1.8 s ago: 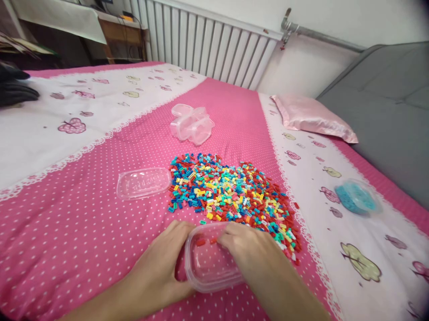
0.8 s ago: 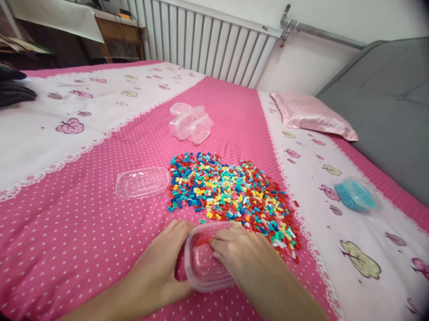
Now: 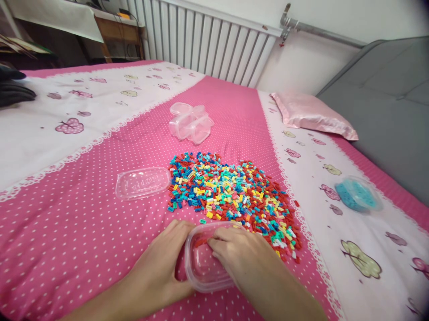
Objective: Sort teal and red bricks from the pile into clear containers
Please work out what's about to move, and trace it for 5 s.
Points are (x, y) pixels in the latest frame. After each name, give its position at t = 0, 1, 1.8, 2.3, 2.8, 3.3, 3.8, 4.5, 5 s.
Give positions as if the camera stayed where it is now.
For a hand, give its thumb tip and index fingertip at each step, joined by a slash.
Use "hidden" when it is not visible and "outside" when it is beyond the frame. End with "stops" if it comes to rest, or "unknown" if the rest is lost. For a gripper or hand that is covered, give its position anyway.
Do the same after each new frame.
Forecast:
small red brick: hidden hidden hidden hidden hidden hidden (227, 216) (215, 239) (216, 240)
left hand: (205, 273)/(202, 247) (204, 271)/(204, 243) (212, 316)/(208, 239) (216, 303)/(207, 237) (197, 269)/(204, 230) (194, 271)/(207, 233) stops
right hand: (217, 245)/(210, 252) (210, 257)/(208, 255) (215, 248)/(215, 254) (214, 250)/(211, 251) (270, 197)/(254, 198) (235, 206)/(231, 205) (238, 215)/(227, 220) (227, 244)/(218, 247) (233, 243)/(225, 251)

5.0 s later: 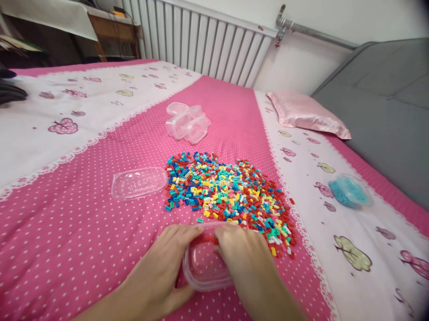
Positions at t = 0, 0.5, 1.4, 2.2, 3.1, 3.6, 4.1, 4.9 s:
right hand: (230, 241)/(221, 250) (227, 237)/(219, 248) (216, 251)/(221, 261) (212, 247)/(216, 253) (226, 238)/(229, 251) (217, 245)/(220, 253) (219, 242)/(223, 254) (281, 195)/(267, 193)

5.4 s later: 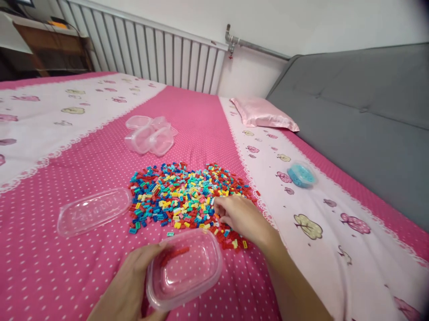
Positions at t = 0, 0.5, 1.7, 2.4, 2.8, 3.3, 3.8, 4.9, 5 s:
small red brick: hidden (217, 218) hidden (194, 250) (199, 251) (201, 250) (199, 255) stops
left hand: (164, 286)/(166, 248) (166, 291)/(167, 250) (160, 299)/(169, 252) (162, 297)/(168, 252) stops
right hand: (226, 219)/(220, 219) (226, 221)/(219, 224) (194, 251)/(194, 260) (199, 252)/(197, 267) (208, 250)/(212, 262) (204, 248)/(205, 255) (198, 245)/(200, 254) (206, 249)/(209, 257) (205, 254)/(208, 262)

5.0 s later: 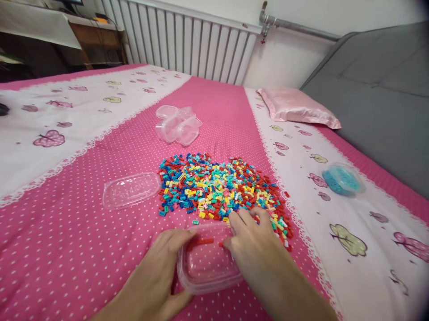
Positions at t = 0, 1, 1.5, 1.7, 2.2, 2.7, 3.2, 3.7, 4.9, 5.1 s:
left hand: (187, 273)/(197, 235) (186, 275)/(195, 236) (186, 275)/(196, 236) (185, 273)/(196, 235) (186, 275)/(197, 236) (186, 274)/(197, 236) (186, 275)/(196, 236) (186, 275)/(196, 236) (180, 264)/(195, 231) (181, 262)/(196, 231)
right hand: (227, 244)/(229, 252) (227, 247)/(227, 257) (226, 249)/(225, 254) (225, 249)/(225, 257) (224, 248)/(224, 256) (226, 249)/(226, 258) (225, 250)/(226, 258) (227, 248)/(227, 256) (250, 209)/(240, 208) (245, 216)/(241, 214)

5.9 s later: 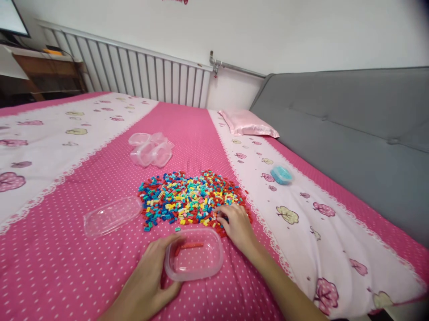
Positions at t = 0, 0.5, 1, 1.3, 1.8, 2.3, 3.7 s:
small red brick: hidden (214, 219) (212, 232) hidden hidden hidden (209, 247)
left hand: (172, 271)/(181, 238) (171, 277)/(182, 241) (174, 278)/(184, 241) (174, 281)/(185, 242) (174, 279)/(185, 242) (174, 279)/(185, 242) (177, 280)/(186, 241)
right hand: (219, 217)/(212, 214) (218, 218)/(212, 218) (216, 234)/(208, 238) (209, 245)/(207, 250) (203, 249)/(205, 250) (202, 248)/(202, 249) (216, 251)/(210, 256)

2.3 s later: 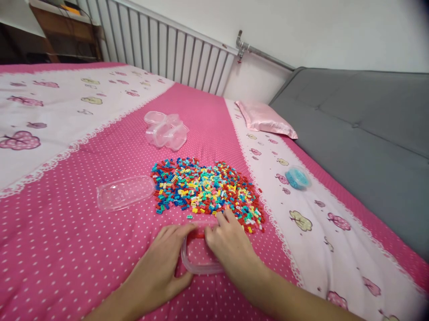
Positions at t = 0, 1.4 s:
right hand: (211, 237)/(211, 238) (228, 244)/(220, 247)

